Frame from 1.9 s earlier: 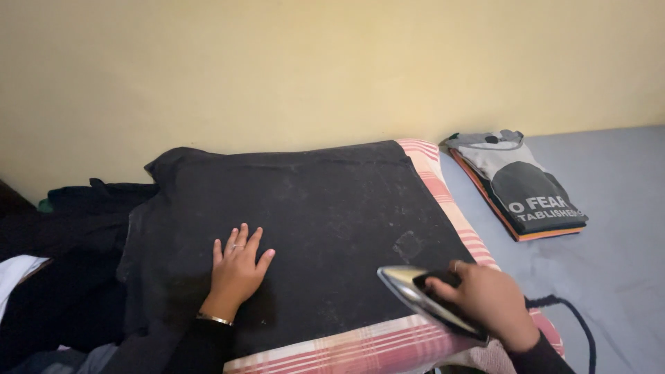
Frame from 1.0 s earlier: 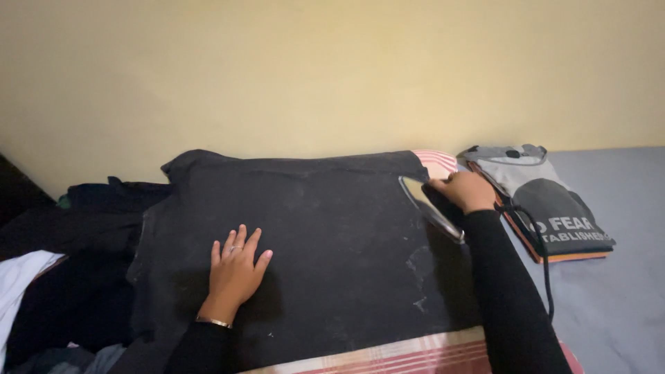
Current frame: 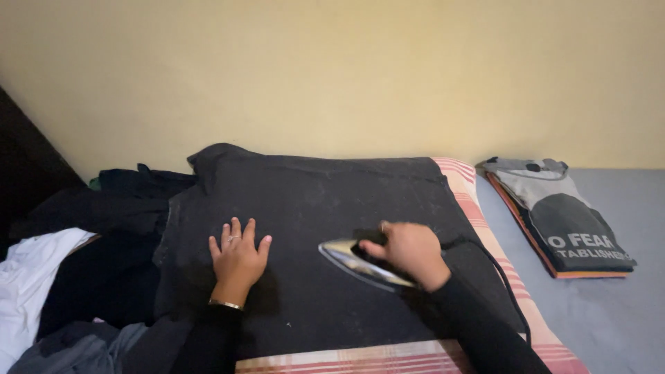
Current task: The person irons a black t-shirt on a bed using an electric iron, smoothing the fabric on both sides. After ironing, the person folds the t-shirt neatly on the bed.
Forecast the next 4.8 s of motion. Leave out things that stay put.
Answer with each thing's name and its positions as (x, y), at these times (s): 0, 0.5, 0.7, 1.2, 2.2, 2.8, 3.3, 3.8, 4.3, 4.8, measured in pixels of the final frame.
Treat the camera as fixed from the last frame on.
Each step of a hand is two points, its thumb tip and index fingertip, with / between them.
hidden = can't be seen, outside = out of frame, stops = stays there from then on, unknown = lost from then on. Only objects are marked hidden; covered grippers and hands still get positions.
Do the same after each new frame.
black and silver electric iron: (369, 262) (355, 199) (353, 209) (336, 313) (290, 195) (310, 263) (370, 315) (428, 217) (427, 269) (469, 324)
left hand: (268, 238)/(252, 222) (266, 236)/(249, 221) (265, 235)/(249, 220) (250, 230)/(230, 219) (249, 229)/(227, 215) (250, 228)/(231, 216) (277, 244)/(260, 224) (293, 254)/(281, 230) (295, 254)/(283, 231) (293, 269)/(283, 243)
right hand: (364, 247)/(388, 241) (346, 172)/(370, 175) (343, 187)/(364, 186) (327, 304)/(350, 287) (278, 171)/(305, 169) (301, 245)/(323, 236) (357, 301)/(386, 293) (424, 189)/(445, 197) (421, 247)/(440, 247) (459, 300)/(492, 310)

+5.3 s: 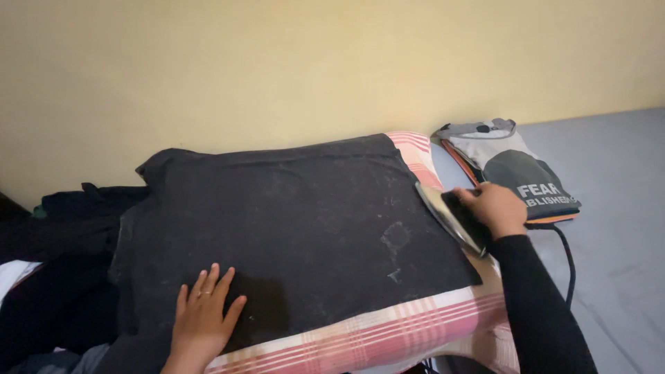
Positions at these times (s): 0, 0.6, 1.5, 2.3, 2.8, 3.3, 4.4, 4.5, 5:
black and silver electric iron: (456, 219) (536, 231) (532, 235) stops
black t-shirt: (281, 237) (281, 237) (281, 237) (293, 254) (314, 287) (309, 301) (310, 278) (309, 277) (306, 273)
left hand: (244, 294)/(232, 270) (234, 306)/(226, 287) outside/(168, 353) outside unknown
right hand: (454, 188)/(476, 201) (575, 243)/(550, 245) (466, 271)/(478, 288) (535, 269)/(546, 269) (590, 295)/(588, 306) (515, 298)/(516, 294) (404, 159)/(413, 169) (404, 159)/(412, 168) (409, 160)/(414, 169)

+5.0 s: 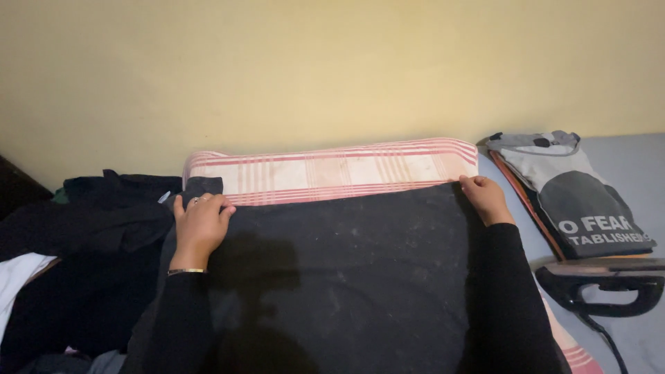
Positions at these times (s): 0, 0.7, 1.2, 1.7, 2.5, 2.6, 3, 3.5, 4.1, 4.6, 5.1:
black and silver electric iron: (603, 286) (603, 286) (603, 286) (603, 286) (603, 286) (603, 286) (601, 264) (381, 352) (285, 353) (283, 279) (271, 241)
left hand: (231, 209)/(227, 209) (227, 198)/(220, 202) (231, 197)/(221, 202) (233, 197)/(230, 204) (239, 280)/(224, 253) (238, 294)/(222, 265) (214, 336)/(197, 303) (181, 346)/(172, 317) (192, 289)/(187, 263) (226, 208)/(222, 207) (222, 205)/(219, 209)
right hand: (459, 179)/(462, 189) (471, 171)/(473, 177) (461, 174)/(467, 179) (458, 174)/(466, 176) (660, 322)/outside (628, 314)/(664, 302) (616, 275)/(631, 274) (394, 357)/(413, 318) (275, 347)/(297, 309) (267, 265)/(299, 244) (251, 222)/(285, 211)

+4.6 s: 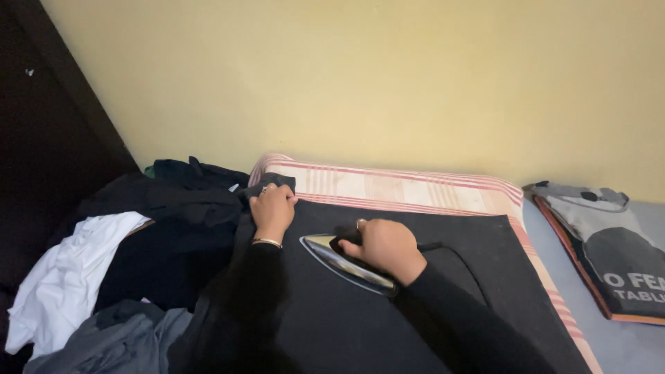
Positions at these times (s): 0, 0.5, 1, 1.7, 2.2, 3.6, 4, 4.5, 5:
black and silver electric iron: (349, 263) (339, 231) (340, 235) (398, 353) (411, 256) (348, 219) (338, 223) (403, 316) (522, 333)
left hand: (296, 200)/(292, 199) (293, 197)/(289, 200) (291, 213)/(299, 211) (333, 224)/(316, 205) (341, 221)/(332, 204) (293, 198)/(290, 192) (293, 197)/(291, 191) (360, 239)/(359, 223) (416, 271)/(412, 249)
right hand: (341, 246)/(365, 236) (328, 211)/(353, 208) (331, 211)/(352, 211) (393, 343)/(417, 327) (410, 243)/(430, 236) (341, 207)/(357, 198) (328, 202)/(348, 197) (400, 291)/(418, 286) (529, 304)/(548, 310)

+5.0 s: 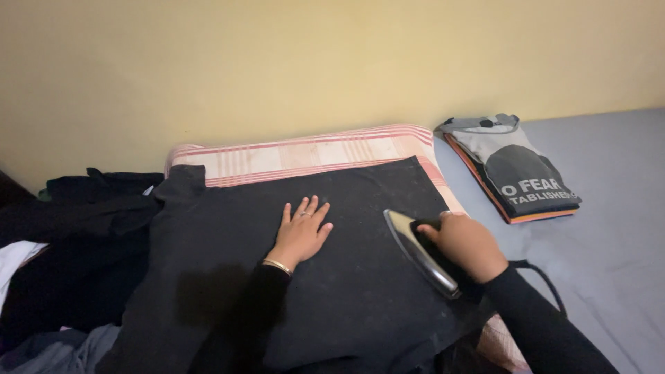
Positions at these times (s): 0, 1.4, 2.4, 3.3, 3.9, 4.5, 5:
black and silver electric iron: (424, 252) (396, 182) (341, 174) (239, 190) (305, 186) (415, 174) (396, 187)
left hand: (330, 224)/(326, 206) (232, 195)/(226, 183) (203, 186)/(200, 189) (194, 183)/(197, 187) (251, 187)/(250, 176) (243, 202)/(236, 185) (208, 206)/(197, 192)
right hand: (423, 226)/(443, 227) (391, 168)/(407, 160) (332, 159)/(349, 155) (221, 173)/(249, 169) (290, 168)/(315, 166) (408, 149)/(429, 156) (386, 168)/(403, 165)

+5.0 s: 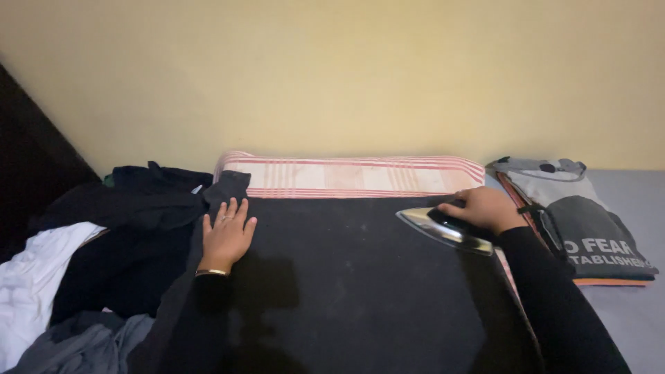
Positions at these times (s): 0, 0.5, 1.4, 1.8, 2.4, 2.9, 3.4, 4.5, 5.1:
black and silver electric iron: (446, 229) (336, 249) (343, 252) (452, 262) (444, 289) (319, 307) (274, 326) (526, 312) (626, 296)
left hand: (253, 217)/(245, 202) (217, 216)/(207, 205) (280, 233)/(271, 209) (288, 250)/(278, 227) (246, 281)/(232, 258) (207, 304)/(194, 282) (209, 304)/(204, 277) (294, 322)/(280, 287) (291, 316)/(279, 286)
right hand: (439, 207)/(456, 206) (323, 229)/(347, 225) (334, 228)/(356, 228) (451, 235)/(474, 243) (439, 271)/(462, 268) (307, 295)/(333, 282) (253, 317)/(285, 303) (524, 274)/(554, 299) outside/(655, 320)

